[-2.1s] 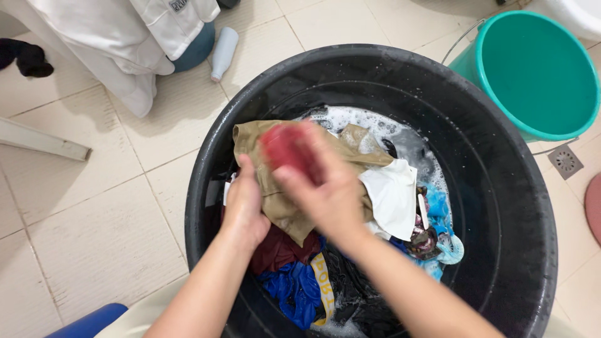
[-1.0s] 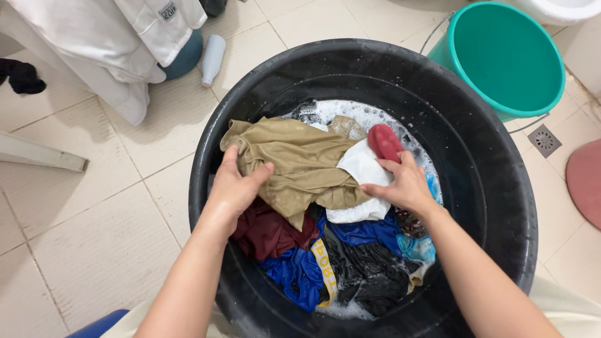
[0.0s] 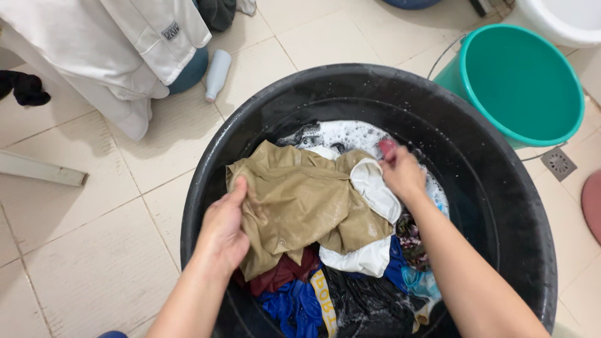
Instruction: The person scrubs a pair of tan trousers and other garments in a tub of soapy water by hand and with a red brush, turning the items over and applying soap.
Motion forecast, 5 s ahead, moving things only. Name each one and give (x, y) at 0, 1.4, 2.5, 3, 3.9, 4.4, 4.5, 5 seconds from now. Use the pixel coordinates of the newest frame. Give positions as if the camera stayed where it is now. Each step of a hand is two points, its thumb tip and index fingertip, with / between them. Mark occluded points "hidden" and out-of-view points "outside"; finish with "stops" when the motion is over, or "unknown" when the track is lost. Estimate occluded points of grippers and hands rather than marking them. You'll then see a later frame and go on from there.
tan trousers with white pockets: (305, 202) (300, 200) (368, 254) (311, 209) (300, 206) (298, 215) (322, 193) (311, 208)
red scrub brush: (388, 149) (326, 166) outside (395, 151) (350, 152) (329, 139) (259, 176) (384, 144)
left hand: (244, 178)/(260, 179) (237, 168)/(262, 172) (166, 328)/(143, 187) (279, 204)/(277, 209) (249, 187)/(270, 184) (239, 185)/(259, 182) (234, 181)/(251, 176) (264, 193)/(256, 200)
right hand: (382, 163)/(387, 155) (319, 186)/(330, 153) outside (392, 162)/(399, 157) (332, 161)/(345, 130) (317, 149)/(334, 117) (271, 190)/(286, 152) (373, 150)/(398, 123)

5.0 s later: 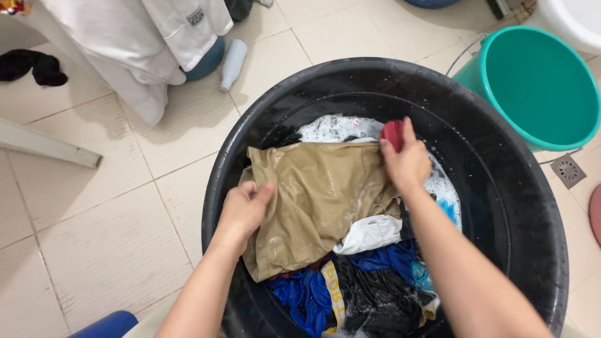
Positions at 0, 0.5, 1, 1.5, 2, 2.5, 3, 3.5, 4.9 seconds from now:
tan trousers with white pockets: (319, 197) (304, 197) (323, 195) (320, 199) (307, 192) (333, 189) (302, 202) (316, 201) (330, 169)
red scrub brush: (393, 135) (358, 137) (394, 134) (369, 134) (337, 141) (276, 174) (324, 161) (333, 138) (278, 184)
left hand: (273, 181)/(263, 188) (233, 174)/(260, 178) (290, 185)/(279, 196) (271, 177)/(274, 173) (247, 170)/(269, 173) (241, 170)/(264, 169) (245, 174)/(265, 176) (268, 200)/(255, 193) (230, 216)/(250, 218)
right hand: (382, 141)/(409, 115) (343, 147)/(357, 121) (386, 144)/(400, 114) (360, 143)/(379, 114) (329, 149)/(344, 125) (276, 197)/(294, 160) (316, 162)/(341, 135) (325, 151)/(343, 114) (278, 201)/(271, 167)

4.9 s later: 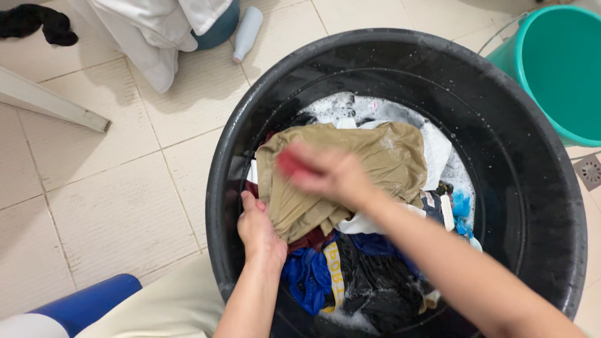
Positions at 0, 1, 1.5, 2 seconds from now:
tan trousers with white pockets: (347, 155) (344, 183) (366, 188) (361, 182)
red scrub brush: (296, 164) (386, 103) (423, 108) (439, 127)
left hand: (242, 194)/(262, 198) (308, 189)/(305, 183) (353, 240)/(339, 230) (303, 164)/(309, 174)
right hand: (294, 181)/(290, 145) (380, 122)/(375, 95) (408, 148)/(412, 140) (415, 154)/(419, 145)

